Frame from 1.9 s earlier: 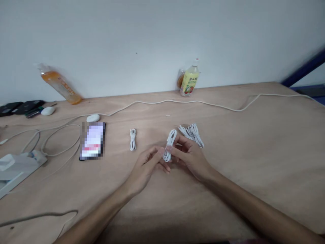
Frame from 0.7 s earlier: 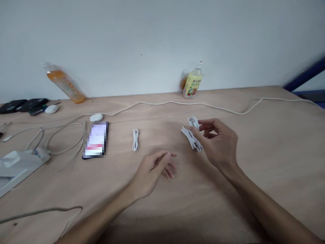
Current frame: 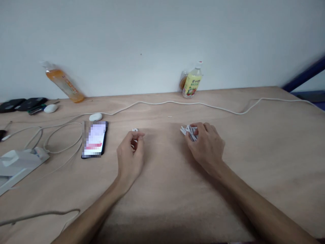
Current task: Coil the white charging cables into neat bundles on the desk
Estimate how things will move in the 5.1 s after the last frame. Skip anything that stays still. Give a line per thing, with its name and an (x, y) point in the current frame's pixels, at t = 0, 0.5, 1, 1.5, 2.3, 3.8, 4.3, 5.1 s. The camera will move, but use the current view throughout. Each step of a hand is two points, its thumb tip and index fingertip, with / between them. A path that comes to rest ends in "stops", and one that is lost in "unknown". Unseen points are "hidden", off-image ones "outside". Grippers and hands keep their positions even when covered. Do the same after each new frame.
coiled white charging cable: (135, 137) (135, 137) (157, 140) (163, 151) (162, 152) (162, 149) (163, 152) (164, 152)
left hand: (141, 137)/(144, 137) (136, 139)/(132, 133) (159, 140)/(154, 131) (168, 147)/(169, 146) (168, 148)/(160, 150) (166, 144)/(165, 146) (166, 145)/(168, 146) (166, 144)/(168, 145)
right hand: (189, 131)/(189, 128) (191, 131)/(189, 129) (183, 137)/(177, 135) (168, 151)/(163, 151) (167, 152)/(165, 154) (168, 150)/(165, 154) (168, 152)/(164, 154) (165, 152)/(166, 155)

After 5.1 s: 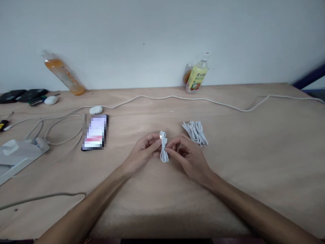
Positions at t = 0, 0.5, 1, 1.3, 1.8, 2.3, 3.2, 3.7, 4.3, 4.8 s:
coiled white charging cable: (164, 146) (164, 144) (163, 141) (164, 143) (164, 144) (166, 140) (166, 141) (164, 143) (162, 141) (158, 142)
left hand: (167, 139)/(168, 139) (167, 145)/(166, 135) (169, 144)/(162, 135) (168, 142)/(165, 137) (168, 145)/(163, 138) (165, 145)/(166, 137) (168, 145)/(166, 138) (168, 145)/(165, 137) (167, 142)/(162, 135) (169, 143)/(165, 139)
right hand: (166, 146)/(167, 150) (170, 145)/(171, 148) (170, 146)/(170, 149) (171, 146)/(166, 144) (170, 145)/(169, 150) (166, 143)/(167, 150) (168, 144)/(167, 150) (166, 145)/(168, 151) (168, 147)/(168, 152) (170, 149)/(168, 158)

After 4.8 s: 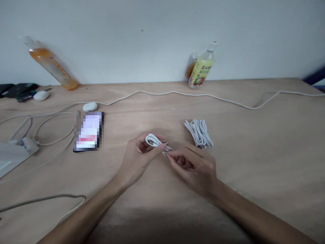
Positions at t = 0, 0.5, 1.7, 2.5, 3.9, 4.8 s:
coiled white charging cable: (157, 144) (159, 145) (146, 151) stops
left hand: (170, 146)/(166, 140) (165, 141)/(161, 142) (163, 140)/(167, 142) (168, 146)/(165, 157) (169, 148)/(162, 158) (166, 149)/(162, 158)
right hand: (171, 152)/(169, 161) (168, 156)/(168, 162) (171, 148)/(171, 149) (174, 147)/(171, 152) (181, 151)/(170, 152) (170, 149)/(170, 154)

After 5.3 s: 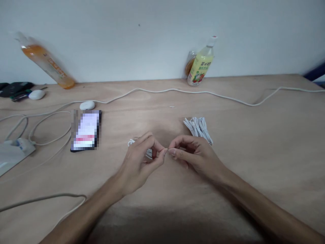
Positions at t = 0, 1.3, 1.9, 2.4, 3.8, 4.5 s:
white twist tie: (167, 150) (168, 141) (169, 142) (167, 140) stops
left hand: (165, 150)/(163, 158) (167, 142)/(166, 153) (170, 146)/(170, 153) (166, 144)/(167, 149) (169, 144)/(165, 155) (168, 143)/(162, 154)
right hand: (168, 150)/(170, 155) (170, 145)/(173, 148) (172, 144)/(172, 148) (171, 144)/(171, 148) (176, 147)/(168, 147) (176, 144)/(169, 147)

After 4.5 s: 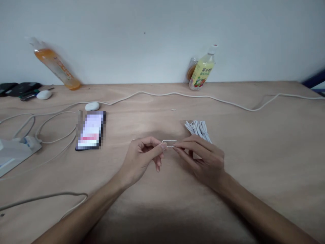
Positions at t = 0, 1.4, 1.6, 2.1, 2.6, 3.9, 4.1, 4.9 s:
white twist tie: (168, 143) (168, 143) (169, 144) (169, 144) (169, 145) (170, 152) stops
left hand: (170, 144)/(164, 155) (172, 145)/(164, 155) (174, 147)/(164, 157) (173, 147)/(165, 156) (173, 148)/(165, 158) (173, 148)/(170, 156) (175, 149)/(169, 157) (177, 149)/(168, 159)
right hand: (178, 146)/(171, 148) (176, 149)/(169, 151) (176, 149)/(168, 151) (176, 149)/(171, 154) (180, 143)/(181, 141) (176, 150)/(170, 152) stops

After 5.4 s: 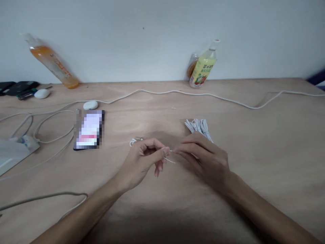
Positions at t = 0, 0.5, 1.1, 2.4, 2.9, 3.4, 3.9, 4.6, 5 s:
white twist tie: (169, 153) (169, 152) (168, 150) (169, 151) (169, 150) (169, 152) (169, 152) (169, 145) (171, 142)
left hand: (178, 150)/(167, 159) (175, 150)/(166, 157) (174, 149)/(166, 156) (174, 151)/(166, 157) (175, 149)/(166, 157) (175, 149)/(168, 157) (174, 149)/(167, 158) (169, 144)/(170, 151) (169, 146)/(169, 149)
right hand: (179, 149)/(171, 153) (177, 147)/(172, 151) (173, 148)/(171, 152) (173, 146)/(173, 153) (172, 148)/(171, 152) (175, 151)/(170, 154) (176, 150)/(168, 153) (173, 142)/(175, 148) (178, 137)/(179, 144)

